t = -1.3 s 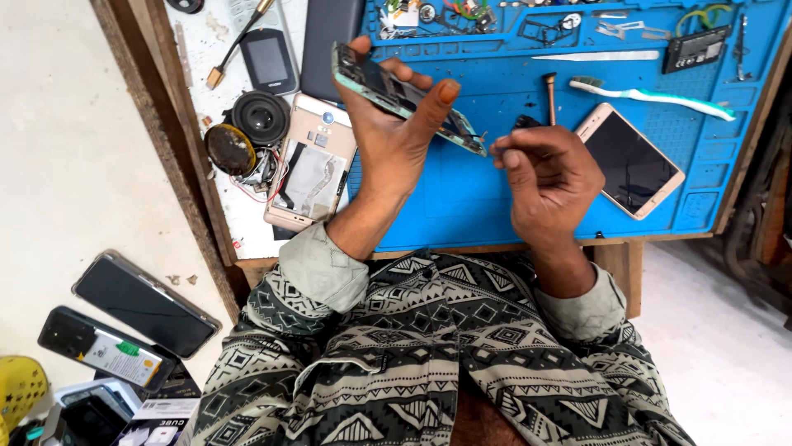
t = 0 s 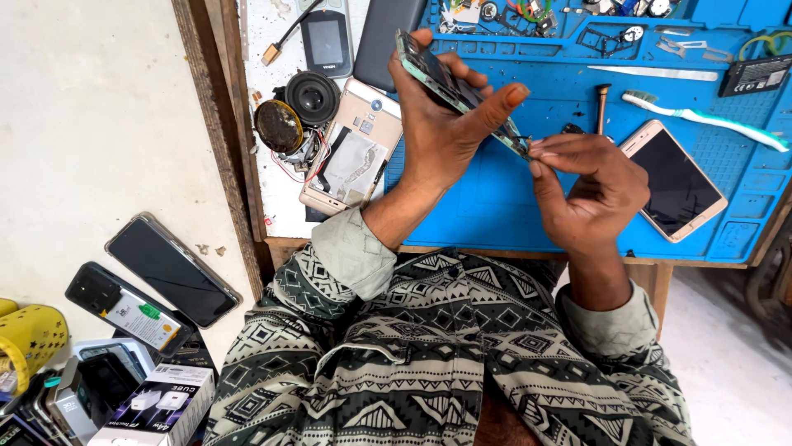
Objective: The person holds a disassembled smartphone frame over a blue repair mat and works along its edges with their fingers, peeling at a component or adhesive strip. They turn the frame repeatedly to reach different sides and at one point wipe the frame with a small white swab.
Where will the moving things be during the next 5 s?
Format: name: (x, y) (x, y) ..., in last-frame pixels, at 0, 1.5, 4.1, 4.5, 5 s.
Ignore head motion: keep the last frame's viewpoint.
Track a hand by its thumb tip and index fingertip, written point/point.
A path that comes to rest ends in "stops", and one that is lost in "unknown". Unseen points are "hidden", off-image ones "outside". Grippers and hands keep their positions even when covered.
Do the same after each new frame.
mint green disassembled smartphone frame: (460, 95) (460, 99) (465, 56) (468, 77) (466, 76)
left hand: (515, 101)/(437, 37) (506, 94)/(433, 50) (521, 40)/outside (511, 84)/outside (471, 69)/outside
right hand: (533, 156)/(547, 159) (533, 154)/(531, 167) (511, 84)/(519, 74) (500, 134)/(505, 127) (511, 141)/(511, 139)

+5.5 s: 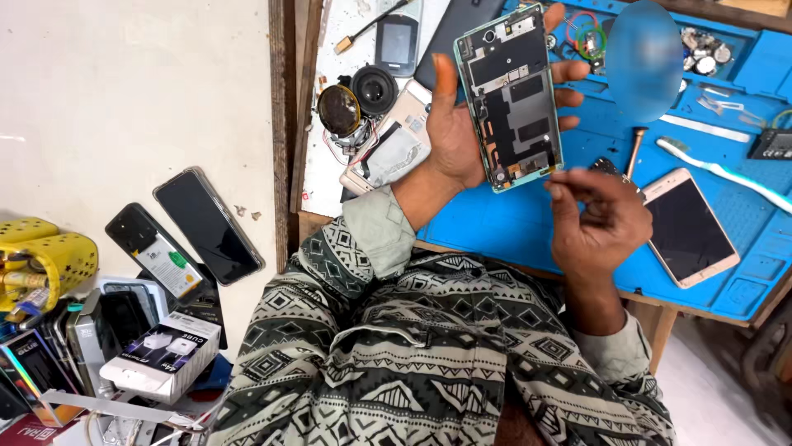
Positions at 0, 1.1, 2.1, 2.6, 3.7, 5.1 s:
mint green disassembled smartphone frame: (510, 98) (522, 105) (529, 114) (530, 116) (498, 103) (500, 113)
small thin metal blade: (548, 176) hidden (537, 166) (529, 171) (542, 184) (526, 184)
left hand: (428, 62)/(545, 23) (475, 66)/(556, 46) (493, 77)/(565, 58) (495, 78)/(564, 63) (478, 100)/(514, 74) (473, 130)/(527, 92)
right hand: (555, 178)/(578, 166) (513, 182)/(523, 172) (524, 176)/(537, 173) (522, 177)/(533, 176) (544, 186)/(554, 190) (529, 184)/(539, 178)

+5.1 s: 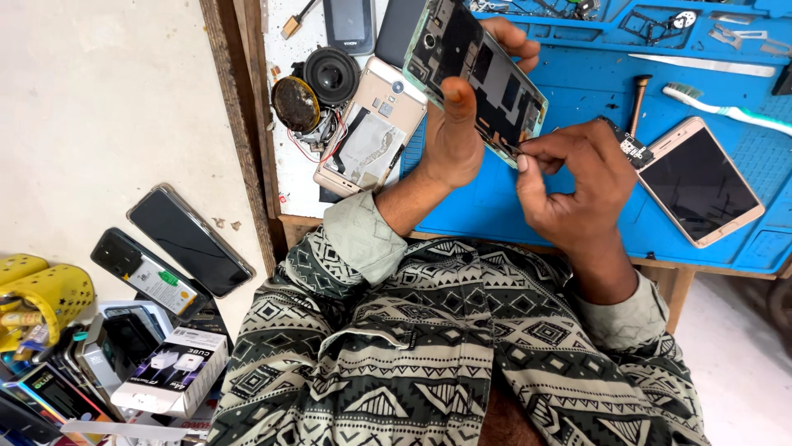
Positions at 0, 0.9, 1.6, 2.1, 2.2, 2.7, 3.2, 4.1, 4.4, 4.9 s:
mint green disassembled smartphone frame: (480, 79) (488, 90) (483, 90) (496, 97) (492, 97) (488, 96) (489, 97) (495, 101) (492, 101) (488, 89)
small thin metal blade: (519, 154) (542, 146) (567, 145) (541, 157) (536, 160) (511, 171) (517, 165) (526, 154) (519, 152) (560, 145)
left hand: (450, 106)/(509, 49) (446, 88)/(522, 62) (423, 68)/(523, 60) (455, 106)/(535, 74) (453, 103)/(533, 72) (446, 98)/(522, 54) (433, 99)/(511, 27) (443, 88)/(521, 26) (432, 80)/(518, 27) (444, 68)/(500, 43)
right hand: (523, 153)/(532, 146) (549, 138)/(566, 138) (536, 175)/(570, 155) (502, 172)/(514, 167) (504, 166)/(518, 167) (509, 162)/(525, 161) (517, 157)/(533, 155) (532, 144)/(543, 146) (517, 152)/(534, 148) (577, 156)/(591, 154)

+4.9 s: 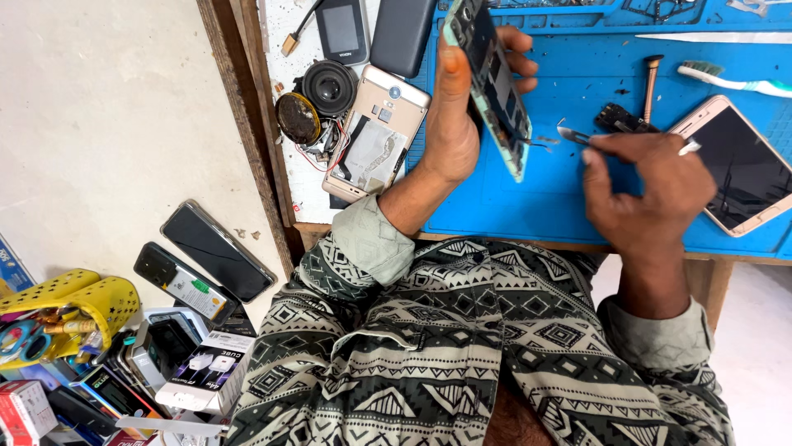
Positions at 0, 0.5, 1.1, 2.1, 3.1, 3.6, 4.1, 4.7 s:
mint green disassembled smartphone frame: (490, 84) (482, 82) (479, 91) (486, 86) (505, 76) (479, 84) (489, 87) (491, 94)
small thin metal blade: (573, 135) (555, 141) hidden hidden (554, 139) (546, 146) (566, 144) (585, 140)
left hand: (442, 69)/(502, 36) (418, 58)/(514, 42) (374, 58)/outside (406, 65)/outside (507, 72)/(476, 5) (439, 48)/outside (421, 27)/(540, 0) (414, 35)/(555, 3)
right hand: (592, 146)/(607, 142) (578, 145)/(568, 147) (573, 154)/(571, 145) (493, 203)/(510, 211) (555, 144)/(569, 133) (553, 144)/(569, 139) (578, 150)/(589, 138) (592, 149)/(602, 129)

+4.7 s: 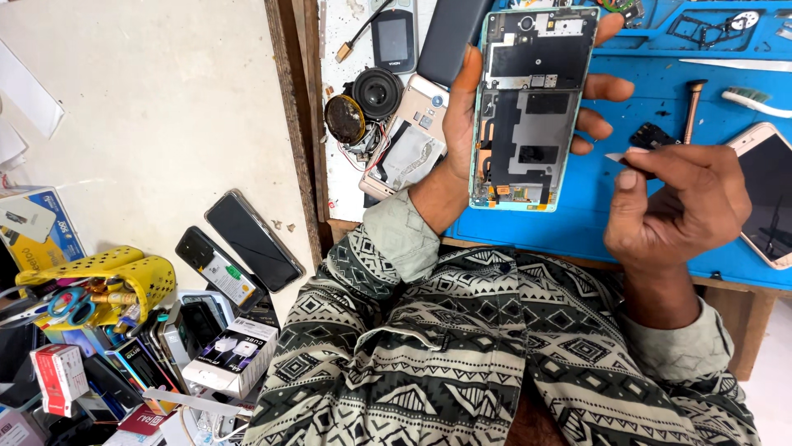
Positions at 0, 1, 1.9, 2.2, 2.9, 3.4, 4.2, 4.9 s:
mint green disassembled smartphone frame: (530, 109) (537, 109) (538, 108) (537, 105) (554, 101) (536, 105) (540, 107) (546, 108)
small thin metal blade: (621, 160) hidden (631, 162) (616, 153) (605, 169) (565, 155) (563, 157) (566, 167)
left hand: (461, 49)/(600, 26) (467, 64)/(602, 20) (469, 68)/(607, 23) (468, 63)/(604, 16) (550, 77)/(550, 21) (532, 76)/(533, 16) (543, 86)/(539, 12) (560, 106)/(549, 16)
right hand: (628, 170)/(639, 150) (625, 155)/(637, 157) (620, 154)/(629, 156) (618, 151)/(627, 142) (616, 167)/(631, 164) (573, 159)/(579, 154) (572, 159)/(576, 156) (576, 170)/(576, 159)

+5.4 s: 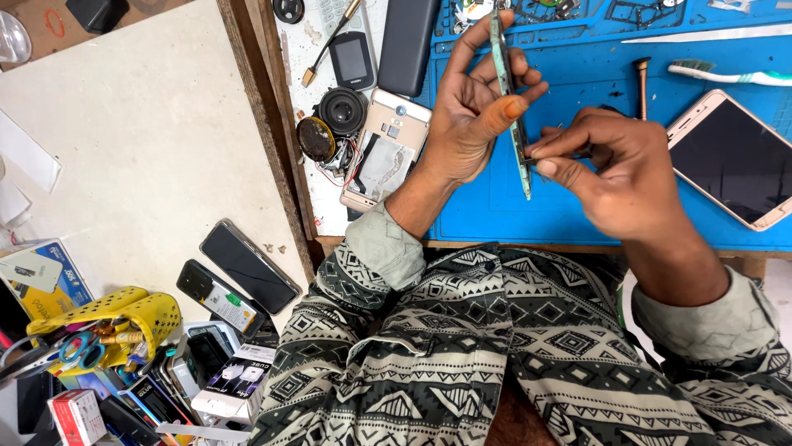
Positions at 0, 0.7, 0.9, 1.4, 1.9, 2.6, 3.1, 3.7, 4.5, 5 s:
mint green disassembled smartphone frame: (511, 104) (511, 101) (512, 104) (514, 105) (507, 96) (503, 96) (532, 123) (532, 124) (544, 118) (544, 119)
small thin metal blade: (535, 160) (554, 164) (543, 161) (555, 162) (551, 143) (522, 146) (508, 135) (513, 129) stops
left hand: (522, 113)/(502, 22) (524, 118)/(506, 24) (521, 121)/(506, 26) (524, 119)/(504, 29) (511, 69)/(504, 9) (483, 27)/(575, 13) (530, 51)/(585, 39) (540, 52)/(575, 100) (562, 37)/(597, 92) (567, 29)/(593, 97)
right hand: (540, 165)/(541, 158) (536, 170)/(545, 161) (536, 167)/(536, 159) (532, 171)/(542, 169) (536, 160)/(555, 142) (516, 157)/(533, 146) (510, 140)/(520, 133) (523, 126)/(525, 125) (526, 125)/(528, 131) (526, 122)/(532, 134)

